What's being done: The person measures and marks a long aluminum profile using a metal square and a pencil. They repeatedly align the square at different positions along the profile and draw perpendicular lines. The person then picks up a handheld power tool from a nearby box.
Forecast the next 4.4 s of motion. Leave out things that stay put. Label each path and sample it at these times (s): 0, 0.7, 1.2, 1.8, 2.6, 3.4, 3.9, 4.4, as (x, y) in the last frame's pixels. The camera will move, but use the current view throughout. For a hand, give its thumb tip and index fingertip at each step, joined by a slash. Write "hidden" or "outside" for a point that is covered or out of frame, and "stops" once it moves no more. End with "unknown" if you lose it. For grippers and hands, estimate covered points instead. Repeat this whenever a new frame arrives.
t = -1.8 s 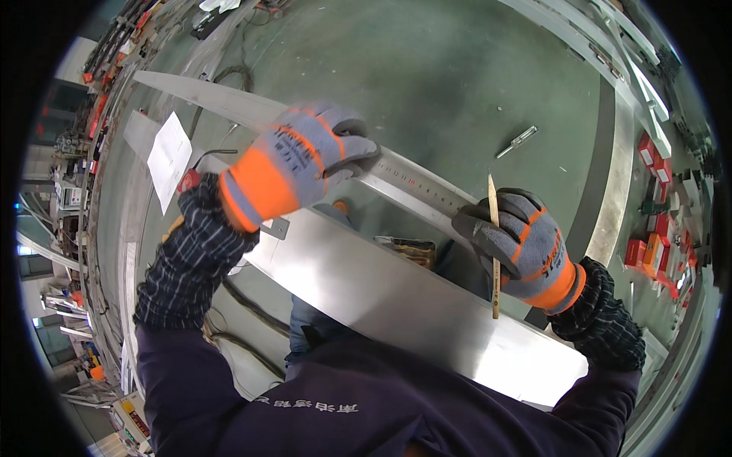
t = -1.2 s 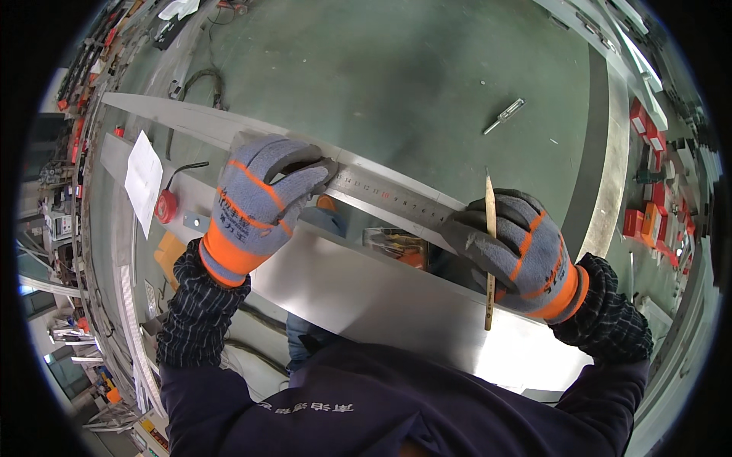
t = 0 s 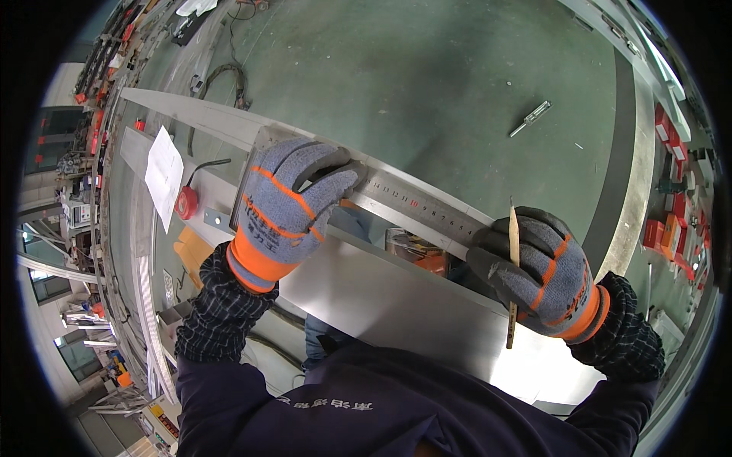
wooden pencil: (515, 272) (509, 277) (510, 276) (510, 274) (550, 264) (457, 153) (495, 164) (561, 214)
right hand: (492, 280)/(474, 257) (492, 283)/(475, 266) (491, 279)/(471, 260) (490, 278)/(471, 258) (518, 263)/(499, 222) (409, 170)/(399, 161) (441, 179)/(430, 163) (512, 224)/(501, 198)

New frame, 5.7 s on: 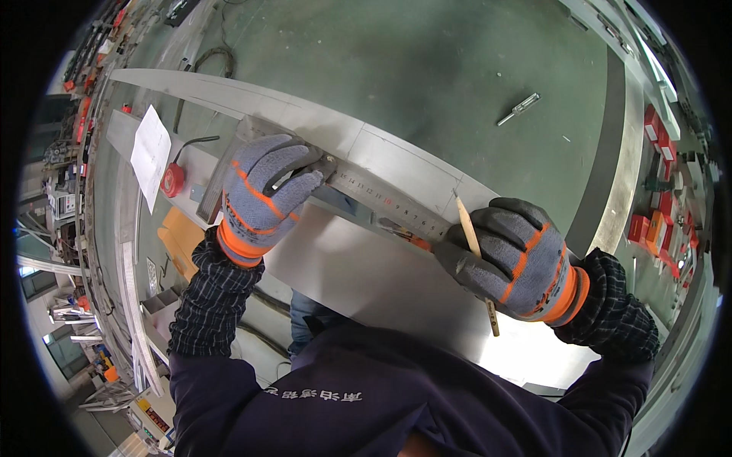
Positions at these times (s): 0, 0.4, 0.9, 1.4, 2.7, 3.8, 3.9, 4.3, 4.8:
wooden pencil: (477, 260) (479, 261) (480, 261) (480, 260) (482, 258) (444, 153) (443, 150) (442, 140) (435, 136)
left hand: (298, 180)/(316, 171) (298, 181)/(315, 174) (303, 180)/(322, 173) (300, 183)/(324, 172) (299, 181)/(324, 168) (307, 185)/(329, 169) (309, 190)/(334, 166) (310, 181)/(331, 168) (310, 178)/(329, 167)
right hand: (466, 268)/(457, 256) (469, 269)/(460, 257) (475, 269)/(451, 254) (474, 267)/(450, 253) (468, 267)/(465, 261) (403, 167)/(382, 151) (400, 168)/(378, 147) (404, 171)/(390, 159) (405, 163)/(388, 152)

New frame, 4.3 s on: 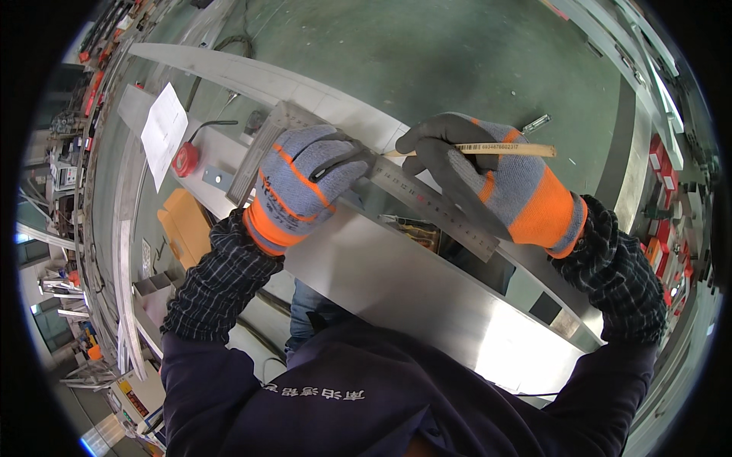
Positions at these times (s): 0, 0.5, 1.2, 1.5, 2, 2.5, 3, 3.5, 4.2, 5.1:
steel try square: (382, 173) (379, 170) (375, 169) (376, 169) (366, 250) (332, 230) stops
wooden pencil: (471, 149) (464, 144) (549, 206) (587, 201) (451, 307) (460, 294) (397, 268) (383, 269) (364, 257) (365, 269)
open cardboard parts box with brown lid: (186, 226) (186, 226) (186, 226) (186, 226) (186, 226) (186, 226) (186, 226) (202, 225) (214, 225) (221, 235)
left hand: (335, 174)/(360, 163) (335, 171)/(358, 162) (329, 166)/(357, 161) (330, 174)/(359, 165) (359, 260)/(371, 245) (299, 308)/(296, 299) (268, 241)/(262, 233) (261, 236)/(254, 235) (283, 234)/(283, 232) (257, 257)/(254, 257)
right hand: (433, 174)/(419, 161) (434, 167)/(418, 154) (509, 213)/(493, 191) (568, 187)/(538, 162) (439, 308)/(429, 288) (452, 294)/(446, 264) (383, 264)/(378, 231) (372, 266)/(377, 226) (357, 263)/(356, 229) (357, 277)/(368, 230)

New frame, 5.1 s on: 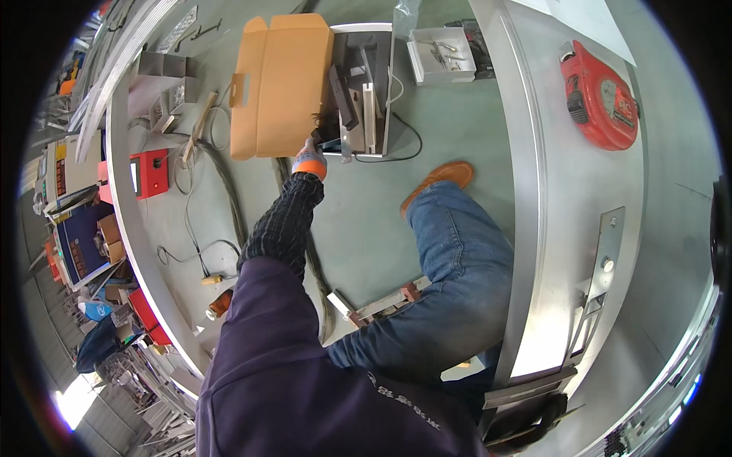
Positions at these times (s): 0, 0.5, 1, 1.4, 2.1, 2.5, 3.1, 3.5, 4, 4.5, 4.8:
wooden pencil: (535, 427) (534, 418) (540, 403) (540, 445) outside outside (498, 430) stops
black electric lock body with cables: (328, 137) (286, 114) (181, 130) (79, 362) outside outside (519, 421) (519, 417) stops
left hand: (318, 149)/(314, 143) (265, 128)/(262, 118) (172, 199)/(153, 184) (120, 383)/(83, 360) outside outside/(517, 435) (490, 442)/(544, 407) (493, 445)/(543, 396) (486, 454)/(545, 398) (485, 443)/(541, 387) (484, 446)/(542, 393)
right hand: (515, 414)/(557, 396) (520, 407)/(555, 390) (534, 391)/(562, 387) (538, 427)/(568, 443) outside outside (487, 421)/(493, 430) (491, 419)/(494, 426) (491, 423)/(493, 422) stops

